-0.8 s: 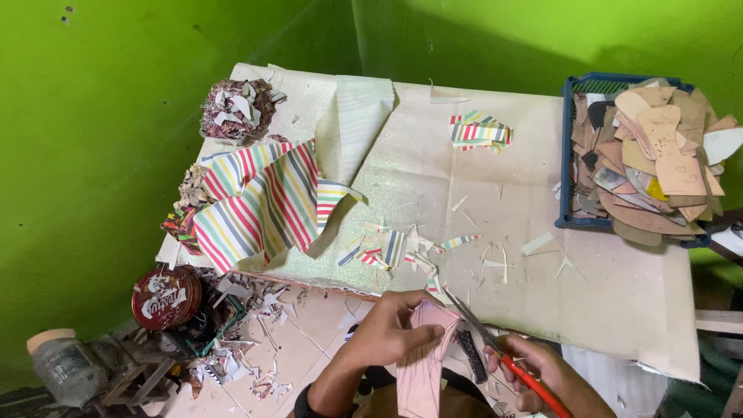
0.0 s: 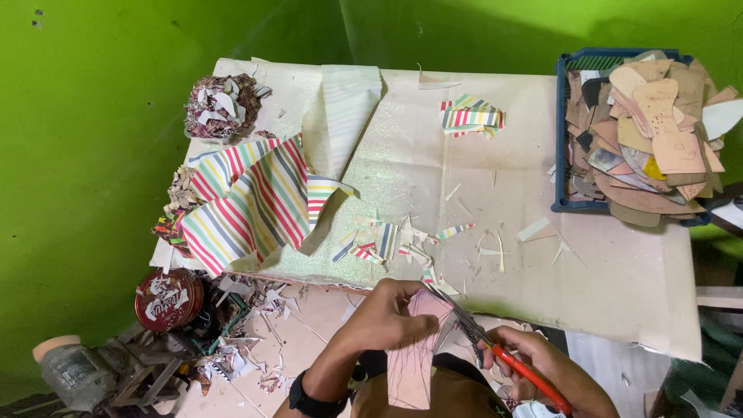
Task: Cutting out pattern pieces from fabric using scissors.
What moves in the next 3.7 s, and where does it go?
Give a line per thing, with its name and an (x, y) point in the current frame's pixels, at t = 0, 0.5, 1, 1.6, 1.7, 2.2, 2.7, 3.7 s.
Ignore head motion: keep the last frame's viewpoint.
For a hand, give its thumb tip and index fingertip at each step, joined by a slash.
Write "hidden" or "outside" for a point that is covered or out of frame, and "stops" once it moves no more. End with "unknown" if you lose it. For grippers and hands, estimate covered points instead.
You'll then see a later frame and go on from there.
scissors with red and yellow handles: (488, 343) (486, 340) (490, 339) (485, 287) (479, 280) (455, 247) (388, 196) (388, 196)
pink cardboard pattern template: (414, 352) (412, 351) (411, 350) (408, 321) (400, 314) (346, 274) (330, 236) (318, 235)
left hand: (434, 320)/(438, 310) (432, 322)/(434, 310) (434, 324)/(432, 315) (411, 291)/(411, 283) (402, 283)/(401, 269) (352, 249)/(344, 226) (348, 220)/(341, 199) (335, 218)/(333, 201)
right hand: (496, 352)/(483, 362) (501, 403)/(489, 359) (502, 397)/(498, 359) (483, 306)/(495, 291) (480, 300)/(493, 282) (470, 280)/(485, 257) (394, 261)/(401, 240) (432, 223)/(429, 221)

